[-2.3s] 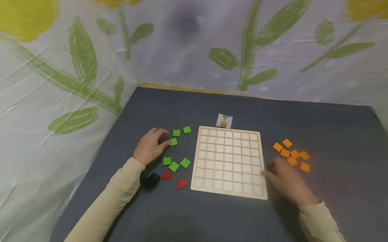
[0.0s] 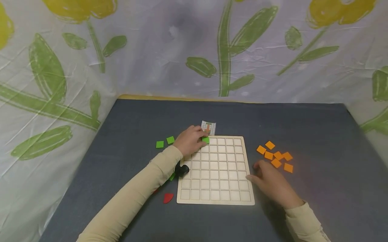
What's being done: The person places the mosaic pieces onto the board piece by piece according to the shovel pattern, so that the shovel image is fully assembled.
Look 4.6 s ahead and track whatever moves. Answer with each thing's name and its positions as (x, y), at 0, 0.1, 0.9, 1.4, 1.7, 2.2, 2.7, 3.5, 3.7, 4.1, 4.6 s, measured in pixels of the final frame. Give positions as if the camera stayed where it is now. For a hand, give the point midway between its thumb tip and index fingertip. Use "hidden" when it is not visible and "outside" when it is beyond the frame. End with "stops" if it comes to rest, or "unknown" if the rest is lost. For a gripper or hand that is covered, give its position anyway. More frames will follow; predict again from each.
green square tile: (160, 144) (160, 144) (160, 144) (160, 145) (160, 145) (159, 145) (179, 136) (211, 138) (212, 140) stops
left hand: (203, 140) (203, 140) (184, 137) (160, 144) (159, 144) (159, 145) (178, 136) (209, 139) (211, 140) (211, 141) (205, 139)

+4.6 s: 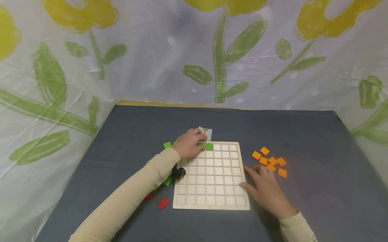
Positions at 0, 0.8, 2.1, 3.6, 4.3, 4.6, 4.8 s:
green square tile: (167, 145) (167, 145) (209, 142) (216, 147) stops
left hand: (201, 143) (165, 145) (207, 143) (206, 144) (145, 174) (145, 179) (146, 179)

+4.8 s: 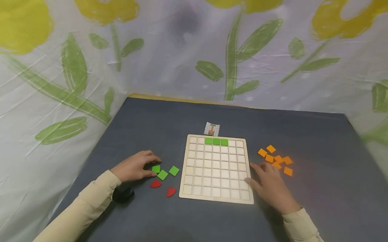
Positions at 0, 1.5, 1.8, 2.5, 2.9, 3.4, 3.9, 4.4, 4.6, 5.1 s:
orange square tile: (288, 171) (286, 170) (286, 170) (257, 153) (224, 146) (218, 149) stops
left hand: (155, 169) (184, 168) stops
right hand: (242, 170) (275, 171) (277, 170) (248, 150) (217, 147) (210, 150) (208, 149) (208, 148) (218, 145) (269, 153)

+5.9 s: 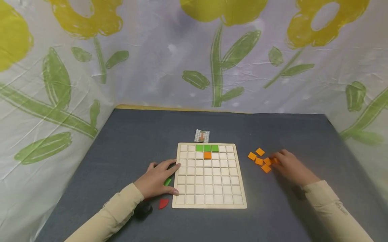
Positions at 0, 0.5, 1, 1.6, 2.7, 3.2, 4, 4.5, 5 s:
orange square tile: (275, 161) (277, 158) (245, 153) (214, 158) (207, 163) stops
orange square tile: (267, 161) (267, 161) (267, 161) (267, 161) (267, 161) (268, 161) (268, 161) (270, 160) (258, 152)
right hand: (264, 161) (268, 156) (237, 151) (206, 157) (198, 160) (220, 152) (260, 160) (262, 161) (250, 154)

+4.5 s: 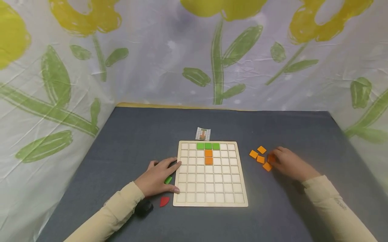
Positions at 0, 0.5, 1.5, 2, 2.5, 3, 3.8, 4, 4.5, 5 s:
orange square tile: (271, 159) (259, 150) (209, 169) stops
orange square tile: (267, 167) (267, 167) (267, 167) (267, 167) (268, 166) (268, 166) (248, 162) (232, 162) (203, 176) (200, 178)
right hand: (263, 159) (251, 153) (204, 169) (204, 169) (236, 161) (260, 167) (241, 164) (225, 165) (198, 176) (196, 176)

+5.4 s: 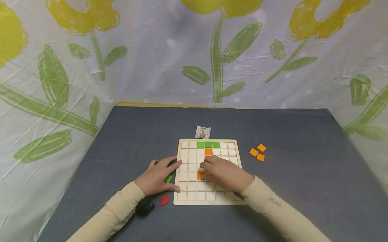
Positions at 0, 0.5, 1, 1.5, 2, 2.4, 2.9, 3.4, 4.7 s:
orange square tile: (261, 147) (261, 147) (261, 147) (259, 147) (232, 164) (214, 174) (209, 176) stops
orange square tile: (260, 157) (260, 157) (260, 157) (260, 157) (260, 157) (260, 157) (260, 157) (260, 157) (241, 161)
right hand: (199, 172) (245, 151) (253, 148) (251, 146) (225, 166) (209, 175) (205, 177) (225, 164) (235, 162)

